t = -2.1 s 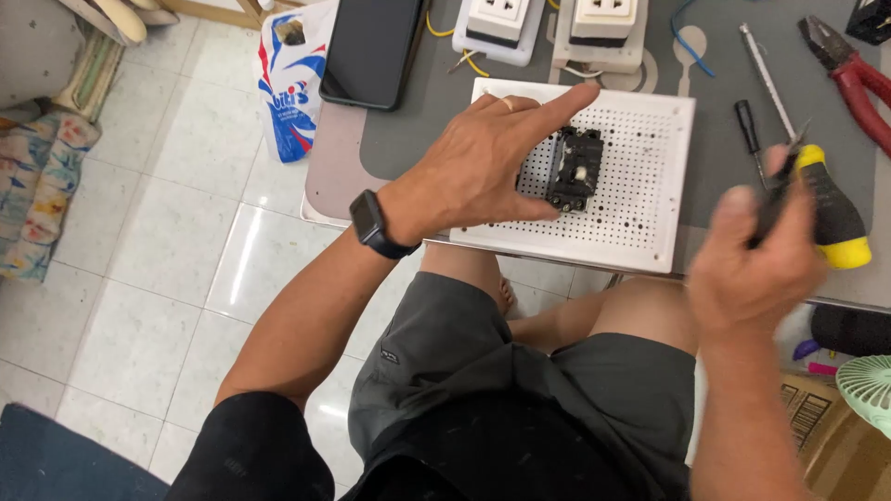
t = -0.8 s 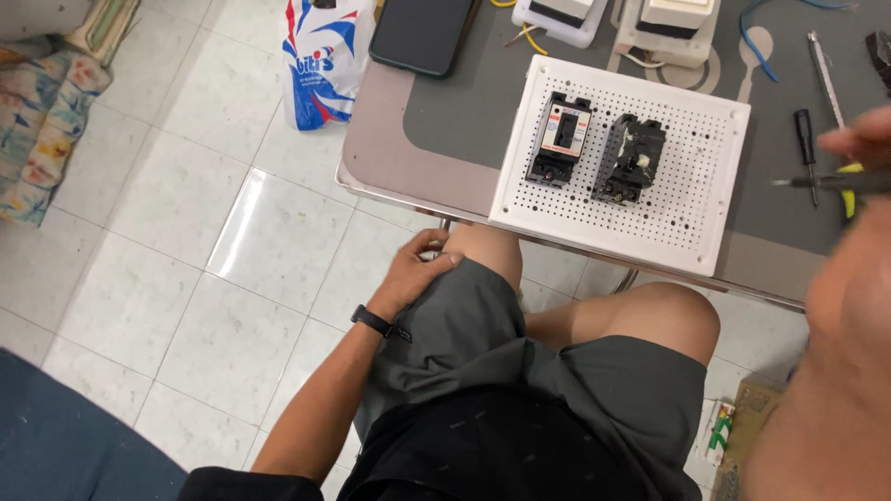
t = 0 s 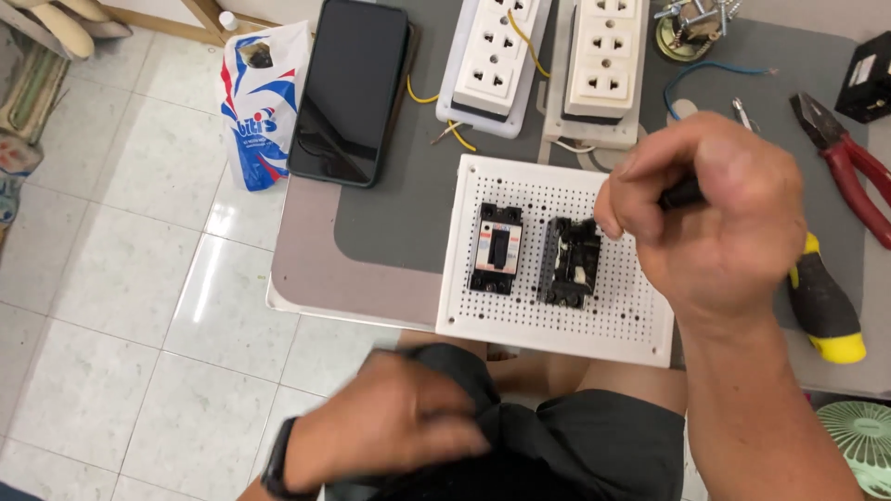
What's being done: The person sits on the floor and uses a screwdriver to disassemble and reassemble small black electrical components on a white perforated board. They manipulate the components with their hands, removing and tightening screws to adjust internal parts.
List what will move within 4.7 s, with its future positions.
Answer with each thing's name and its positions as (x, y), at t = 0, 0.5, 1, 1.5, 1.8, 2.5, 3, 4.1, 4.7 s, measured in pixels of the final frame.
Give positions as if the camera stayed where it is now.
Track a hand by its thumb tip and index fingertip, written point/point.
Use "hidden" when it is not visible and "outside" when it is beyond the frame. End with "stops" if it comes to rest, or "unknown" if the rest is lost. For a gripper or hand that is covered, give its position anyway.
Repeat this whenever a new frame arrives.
gray screwdriver with blue cap: (679, 196) (707, 174) (621, 191) (637, 179) (606, 186) (624, 195) (713, 244) hidden (635, 340)
left hand: (473, 422)/(457, 400) (565, 319)/(560, 203) (557, 321)/(565, 188) (557, 317)/(562, 196) (553, 309)/(563, 191) (554, 309)/(565, 201) (546, 304)/(570, 201) (540, 300)/(579, 211) (543, 297)/(567, 215)
right hand: (716, 163)/(637, 164) (815, 107)/(713, 153) (660, 114)/(612, 105) (616, 100)/(656, 93) (608, 176)/(604, 132) (641, 169)/(613, 119) (743, 228)/(762, 243) (617, 308)/(583, 255) (596, 318)/(560, 306)

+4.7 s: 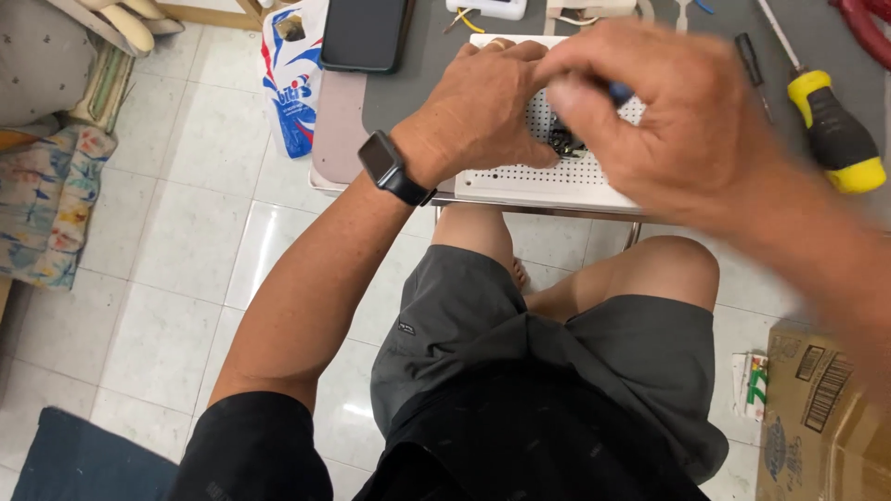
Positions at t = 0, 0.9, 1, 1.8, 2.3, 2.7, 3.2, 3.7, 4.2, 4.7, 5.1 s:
opened black circuit breaker: (565, 122) (566, 125) (562, 125) (566, 128) (592, 75) (569, 117) (575, 110) (588, 114) (589, 119) (578, 117) (573, 120)
gray screwdriver with blue cap: (606, 95) (597, 74) (601, 78) (630, 105) (791, 99) (721, 144) (715, 148) (716, 148) (730, 136) (667, 113) (632, 118)
left hand: (549, 161)/(566, 74) (547, 164)/(571, 76) (539, 172)/(578, 67) (537, 118)/(560, 106) (574, 96)/(563, 63) (587, 103)/(583, 51) (580, 81)/(551, 89) (607, 78)/(564, 107) (626, 103)/(596, 44) (559, 163)/(586, 73) (556, 164)/(589, 61)
right hand: (570, 77)/(540, 78) (572, 74)/(570, 36) (570, 95)/(585, 77) (633, 73)/(591, 64) outside/(814, 77) (782, 106)/(771, 96) (771, 115)/(764, 101) (773, 116)/(766, 103) (781, 92)/(788, 72) (687, 70)/(700, 39) (640, 74)/(650, 51)

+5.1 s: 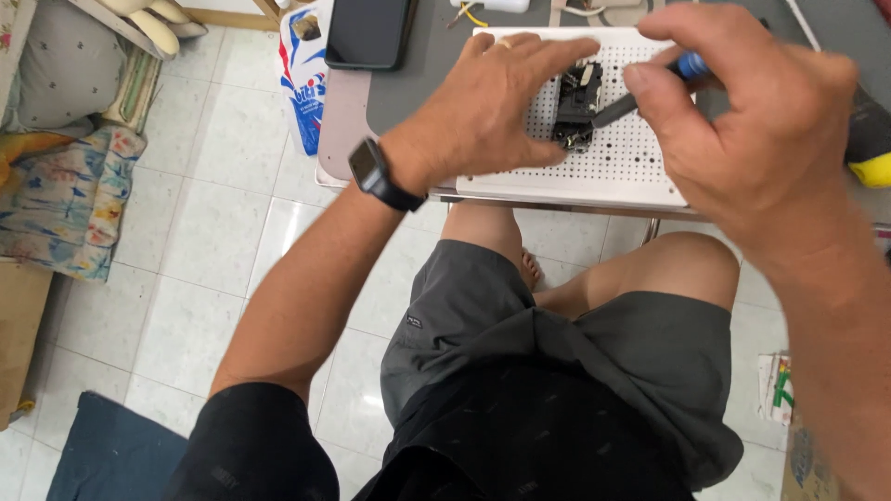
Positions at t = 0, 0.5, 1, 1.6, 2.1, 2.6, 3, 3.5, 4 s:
white perforated board: (574, 118) (574, 118) (574, 118) (574, 118) (574, 118) (574, 118) (582, 154) (544, 132) (532, 130)
opened black circuit breaker: (576, 106) (574, 112) (570, 115) (571, 118) (569, 123) (579, 96) (591, 133) (565, 122) (564, 114)
circuit breaker with white label: (502, 122) (502, 122) (502, 122) (502, 122) (502, 122) (522, 93) (537, 70) (556, 41) (532, 39)
gray screwdriver with blue cap: (633, 100) (615, 94) (596, 88) (583, 55) (568, 69) outside (669, 56) (717, 115) (752, 116)
left hand: (560, 151)/(592, 44) (557, 147)/(554, 86) (555, 153)/(562, 90) (549, 153)/(551, 98) (552, 149)/(534, 116) (616, 128)/(544, 64) (587, 162)/(580, 124) (563, 152)/(581, 101) (561, 143)/(572, 93)

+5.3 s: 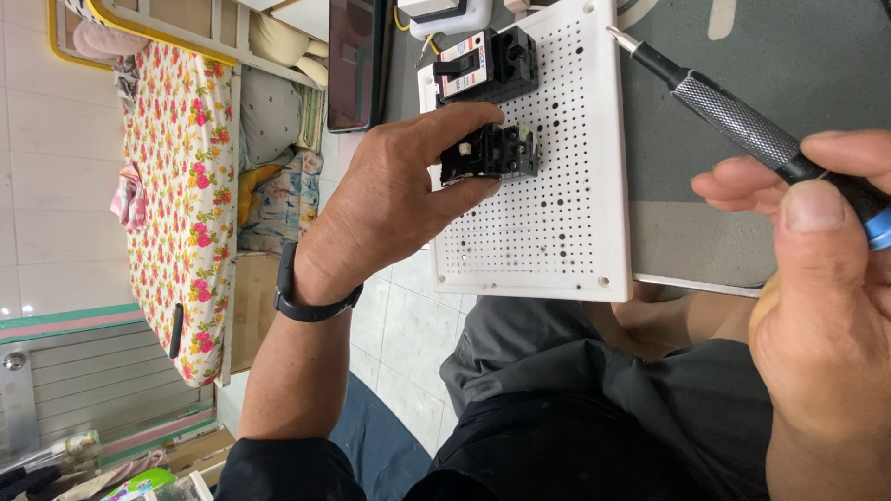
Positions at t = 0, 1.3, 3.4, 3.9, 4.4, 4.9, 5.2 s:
opened black circuit breaker: (487, 153) (488, 151) (491, 155) (476, 171) (474, 172) (485, 166) (484, 165)
gray screwdriver with blue cap: (752, 132) (678, 189) (770, 138) stops
small thin black screwdriver: hidden hidden (718, 42) (638, 118) (622, 142) (628, 157) (627, 160)
left hand: (494, 183)/(499, 115) (485, 179)/(494, 124) (473, 178)/(490, 128) (458, 202)/(452, 143) (454, 203)/(441, 138) (458, 201)/(455, 137) (457, 199)/(455, 143)
right hand: (821, 196)/(817, 147) (704, 205)/(720, 191) (741, 83)/(748, 52) (620, 130)/(644, 108) (604, 151)/(614, 142) (611, 152)/(629, 144) (611, 153)/(628, 146)

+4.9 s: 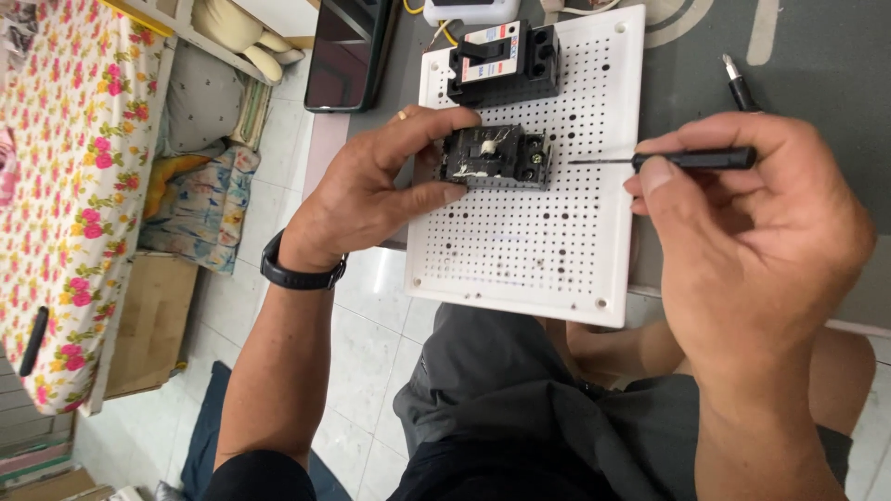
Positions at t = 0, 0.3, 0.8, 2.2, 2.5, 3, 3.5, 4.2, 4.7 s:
small thin black screwdriver: (663, 160) (664, 162) (660, 166) (654, 170) (660, 171) (651, 172) (635, 177) (627, 181) (629, 181)
left hand: (460, 194)/(472, 120) (464, 190)/(472, 126) (464, 194)/(474, 121) (507, 195)/(525, 112) (509, 193)/(527, 109) (505, 193)/(530, 109) (496, 199)/(522, 120) (500, 197)/(528, 119) (503, 197)/(530, 118)
right hand: (655, 149)/(681, 140) (651, 152)/(676, 144) (653, 159)/(662, 151) (653, 163)/(667, 153) (658, 163)/(669, 154) (648, 166)/(665, 154) (634, 175)/(644, 162) (635, 177)/(635, 169) (636, 179)/(634, 172)

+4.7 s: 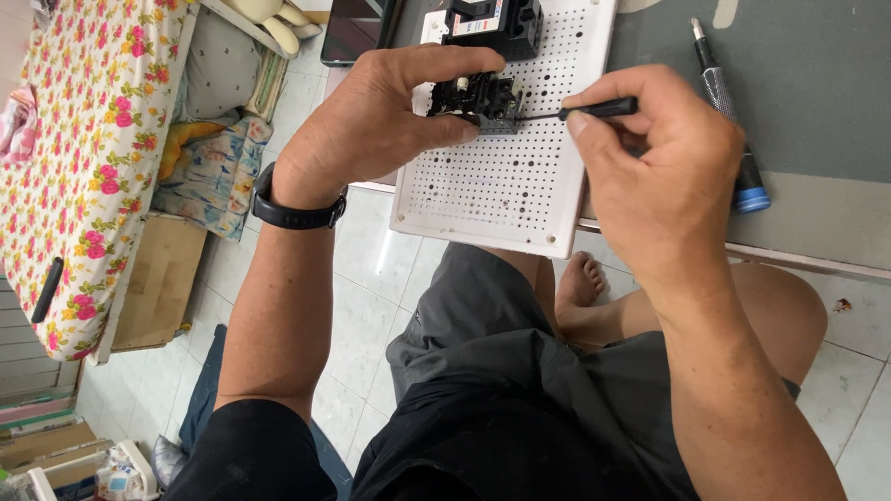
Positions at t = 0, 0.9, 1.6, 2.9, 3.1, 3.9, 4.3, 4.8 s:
opened black circuit breaker: (475, 103) (476, 104) (476, 106) (468, 112) (468, 111) (454, 116) (456, 121) (450, 124)
small thin black screwdriver: (575, 113) (576, 114) (579, 112) (511, 75) (507, 67) (496, 72) (518, 85) (488, 77)
left hand: (476, 131)/(500, 59) (477, 132)/(503, 62) (476, 131)/(501, 61) (466, 134)/(486, 59) (465, 135)/(489, 60) (430, 128)/(480, 71) (425, 130)/(481, 73) (423, 135)/(482, 76)
right hand: (582, 112)/(578, 104) (584, 112)/(582, 105) (585, 108)/(582, 99) (520, 65)/(509, 22) (517, 62)/(499, 15) (503, 32)/(541, 41) (510, 55)/(571, 50) (487, 65)/(552, 63)

